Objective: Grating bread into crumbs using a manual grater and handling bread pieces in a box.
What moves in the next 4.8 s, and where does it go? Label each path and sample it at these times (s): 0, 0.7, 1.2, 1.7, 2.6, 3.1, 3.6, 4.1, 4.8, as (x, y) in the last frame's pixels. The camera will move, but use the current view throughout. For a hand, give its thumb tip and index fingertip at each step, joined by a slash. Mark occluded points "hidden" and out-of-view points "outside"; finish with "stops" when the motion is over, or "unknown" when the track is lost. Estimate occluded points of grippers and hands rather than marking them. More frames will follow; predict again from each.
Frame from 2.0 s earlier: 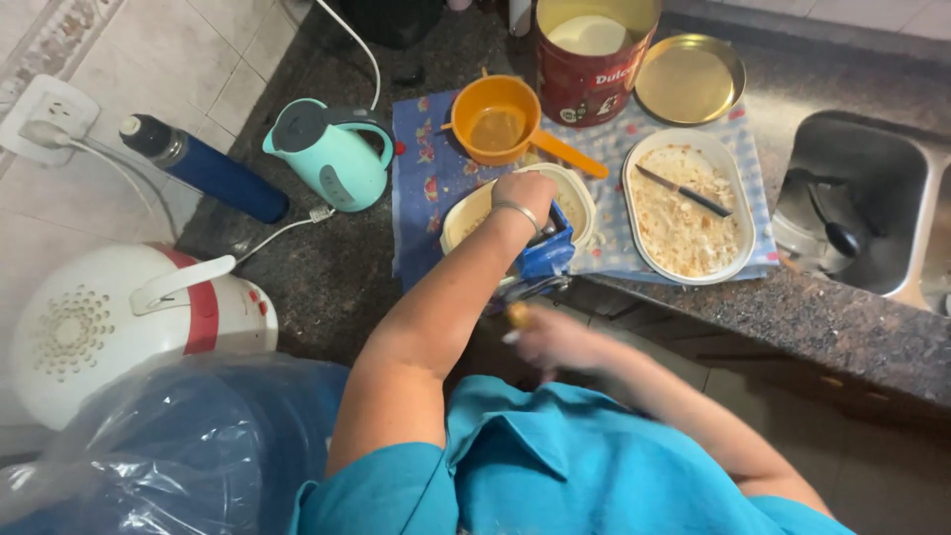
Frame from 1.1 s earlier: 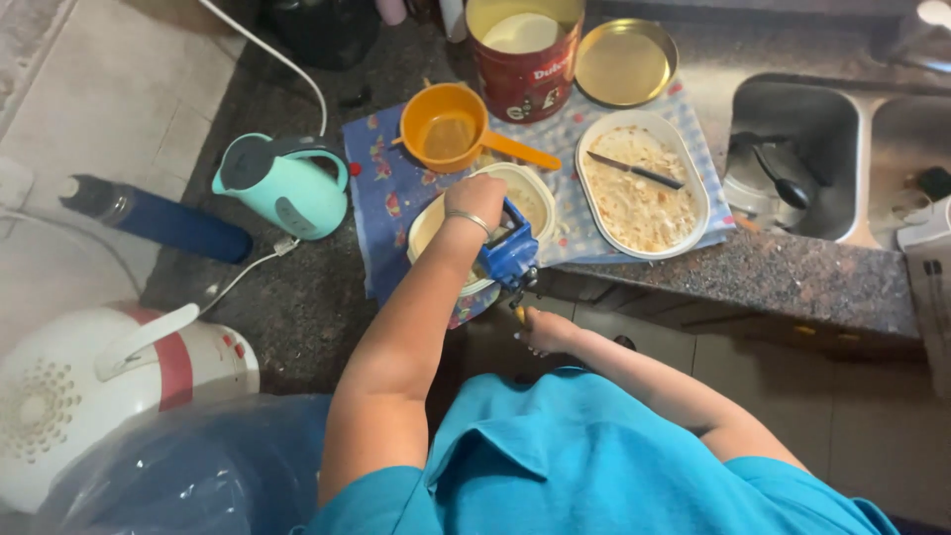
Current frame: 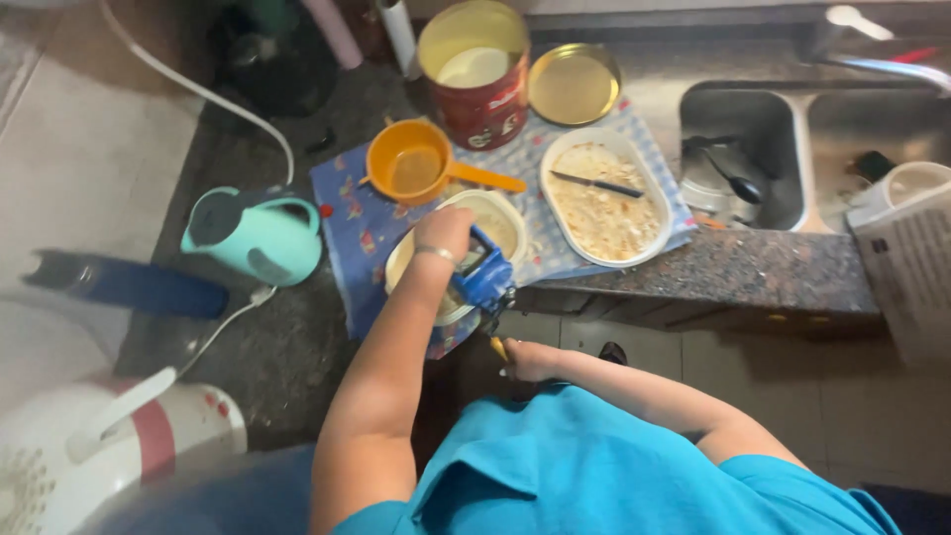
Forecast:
blue hand-crank grater: (483, 275) (462, 276) (452, 286) stops
crusty bread roll piece: hidden outside outside outside outside outside outside (606, 229) (591, 229)
left hand: (469, 232)/(468, 229) (485, 244)/(475, 211) (663, 241)/(667, 220) (720, 225)/(729, 209) (740, 242)/(740, 228) (747, 243)/(750, 230) (689, 267)/(699, 250) (605, 288)/(591, 248) (594, 258)/(575, 233)
right hand: (503, 372)/(507, 359) (929, 267)/(890, 263) outside outside outside outside outside (627, 231)/(602, 214) (598, 207)/(609, 191)

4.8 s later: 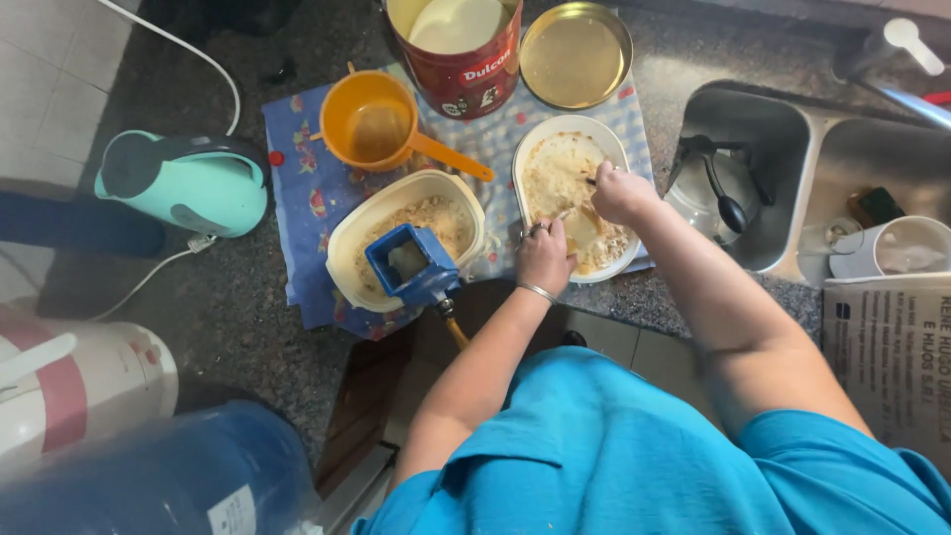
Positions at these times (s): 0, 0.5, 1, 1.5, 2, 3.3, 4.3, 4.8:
blue hand-crank grater: (412, 267) (412, 267) (412, 267) (412, 267) (412, 267) (412, 267) (432, 254) (438, 255)
black-handled knife: (590, 181) (603, 212) (607, 221) (605, 217) (593, 225) hidden (561, 272) (561, 272)
crusty bread roll piece: (576, 229) (588, 220) (591, 216) (574, 226) (575, 229) (427, 256) (396, 279) (411, 262)
left hand: (574, 258)/(560, 228) (583, 247)/(567, 212) (586, 242)/(571, 210) (580, 241)/(565, 206) (583, 244)/(563, 215) (465, 269)/(411, 228) (396, 269)/(391, 240) (421, 265)/(402, 224)
right hand: (591, 202)/(607, 187) (628, 277)/(635, 253) (624, 248)/(634, 251) (620, 245)/(628, 246) (611, 253)/(616, 250) (467, 255)/(461, 218) (472, 332)/(478, 317) (381, 384)/(391, 387)

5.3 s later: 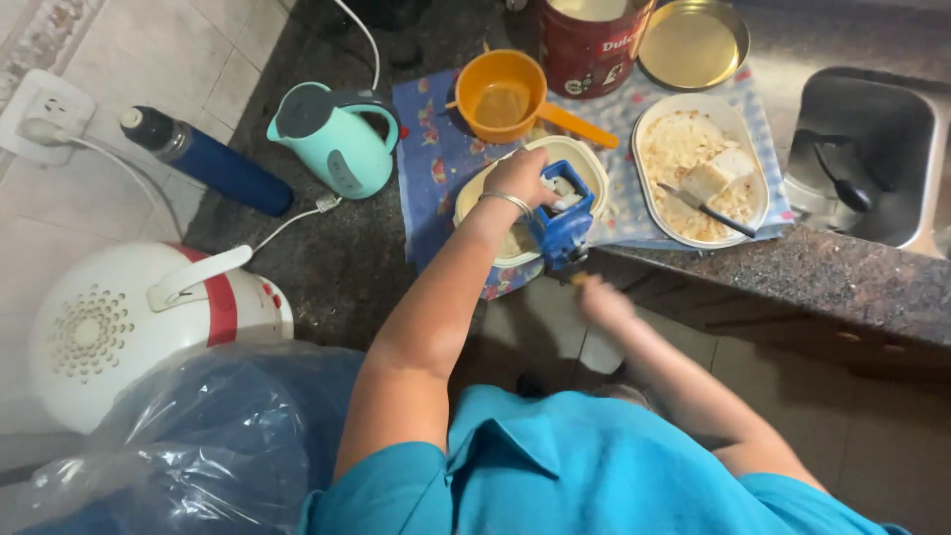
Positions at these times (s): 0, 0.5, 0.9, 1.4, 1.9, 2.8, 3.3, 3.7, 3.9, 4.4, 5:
blue hand-crank grater: (560, 215) (561, 213) (562, 216) (559, 218) (557, 219) (556, 220) (553, 221) (551, 220) (551, 216) (546, 211) (548, 236)
crusty bread roll piece: (562, 193) (560, 190) (561, 192) (557, 194) (557, 194) hidden hidden hidden (545, 201) (542, 194) hidden
bread chunk: (704, 183) (704, 183) (704, 183) (704, 183) (704, 183) (704, 183) (704, 183) (704, 183) (704, 183) (698, 146) (549, 171)
left hand: (562, 205)/(547, 170) (561, 203)/(548, 170) (556, 204)/(547, 172) (555, 199)/(548, 171) (559, 196)/(554, 173) (553, 184)/(551, 171) (551, 175)/(549, 173) (551, 175)/(546, 173) (544, 187)/(538, 170) (536, 191)/(530, 170) (552, 190)/(548, 157)
right hand: (590, 297)/(593, 287) (618, 271)/(629, 266) (634, 247)/(643, 243) (605, 267)/(607, 268) (639, 238)/(646, 237) (599, 269)/(603, 265) (595, 272)/(600, 266) (540, 312)/(550, 312) (657, 220)/(671, 200) (697, 156)/(712, 145) (565, 203)/(567, 143)

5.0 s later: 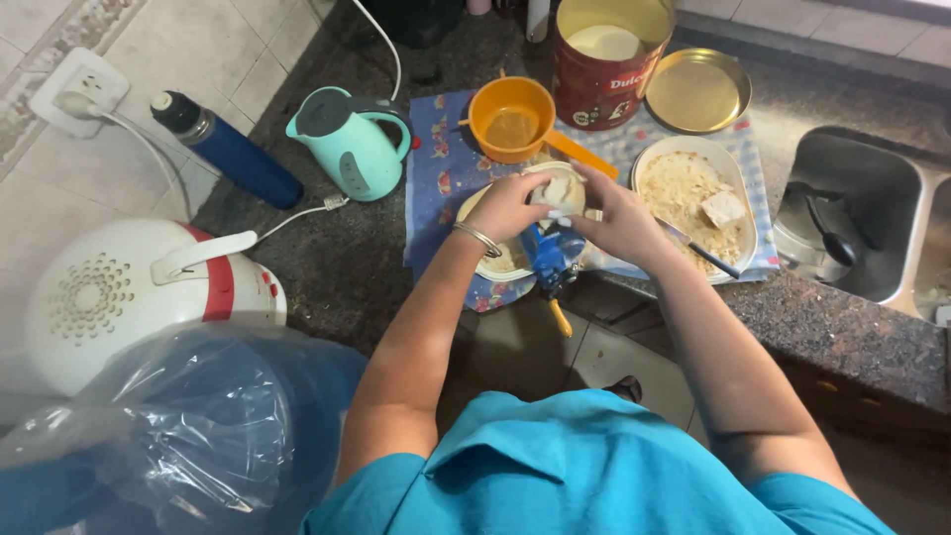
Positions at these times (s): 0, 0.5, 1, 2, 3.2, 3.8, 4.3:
bread chunk: (557, 192) (579, 183) (667, 235) (676, 243) stops
small bread fragment: hidden (546, 187) (551, 211) (559, 227) (560, 225) (555, 223) (545, 227)
left hand: (558, 209)/(557, 177) (557, 201)/(549, 176) (553, 216)/(553, 192) (561, 230)/(557, 196) (561, 183)/(561, 192) (558, 180)/(559, 192) (549, 184)/(551, 193)
right hand: (569, 222)/(576, 166) (573, 205)/(591, 174) (658, 244)/(677, 214) (577, 294)/(578, 298) (626, 280)/(634, 278) (545, 337)/(557, 328) (548, 322)/(547, 325)

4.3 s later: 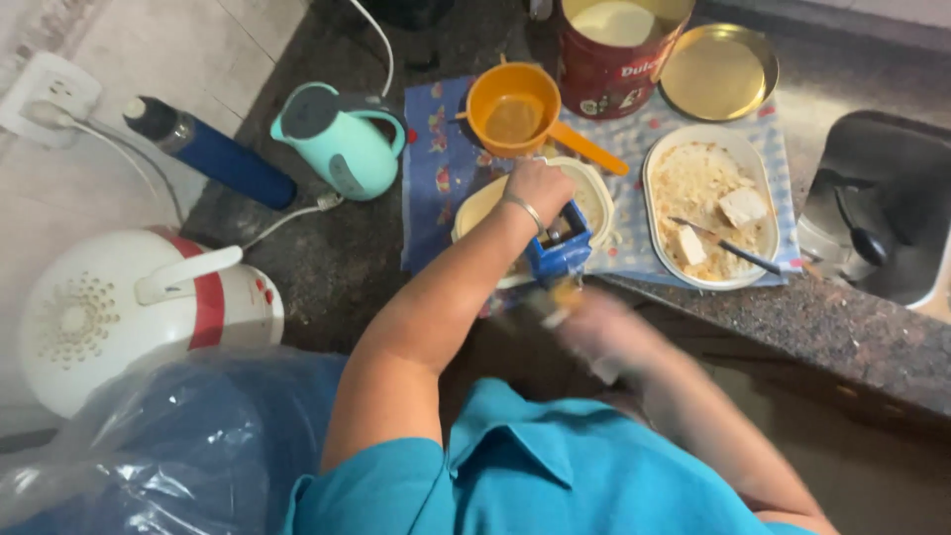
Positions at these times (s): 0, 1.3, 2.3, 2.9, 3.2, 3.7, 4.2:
bread chunk: (689, 245) (695, 242) (556, 235) (560, 225) (560, 233) (557, 230) (557, 224)
left hand: (562, 183)/(563, 192) (544, 208)/(538, 194) (563, 232)/(551, 195) (578, 235)/(555, 196) (577, 237)/(555, 199) (573, 233)/(553, 198) (571, 228)/(551, 201)
right hand: (561, 333)/(559, 335) (688, 246)/(704, 251) (587, 306)/(595, 295) (540, 337)/(541, 337) (629, 290)/(647, 291) (618, 294)/(621, 281) (625, 282)/(624, 278)

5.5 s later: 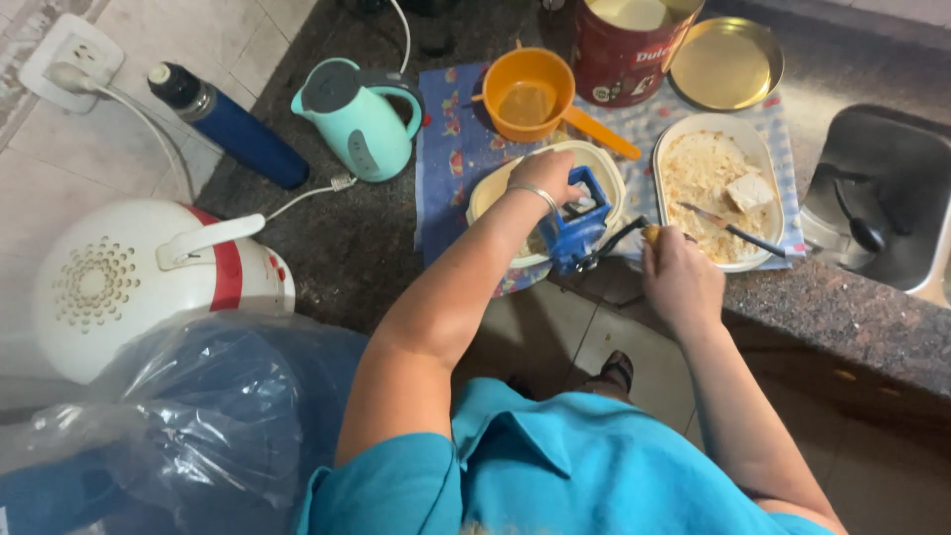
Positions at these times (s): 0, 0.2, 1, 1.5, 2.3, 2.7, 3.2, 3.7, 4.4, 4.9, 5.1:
bread chunk: (578, 198) (575, 198) (578, 207) (576, 198) (560, 209) (554, 205) hidden hidden hidden hidden hidden
bread chunk: (749, 192) (749, 192) (749, 192) (749, 192) (749, 192) (732, 179) (591, 162) (560, 200) (568, 200) (567, 199) (560, 208)
left hand: (584, 193)/(568, 172) (580, 197)/(569, 173) (578, 198)/(570, 181) (568, 180)/(563, 175) (557, 193)/(547, 178) (552, 188)/(537, 173) (548, 177)/(543, 164) (568, 196)/(559, 167) (579, 216)/(565, 176) (571, 203)/(563, 177) (565, 207)/(560, 186)
right hand: (646, 246)/(665, 249) (627, 274)/(635, 275) (542, 325)/(545, 317) (550, 316)/(553, 311) (603, 287)/(604, 271) (715, 201)/(738, 193) (596, 183)/(618, 181) (626, 164)/(621, 124) (523, 309)/(523, 310) (530, 321)/(533, 325) (596, 285)/(595, 281)

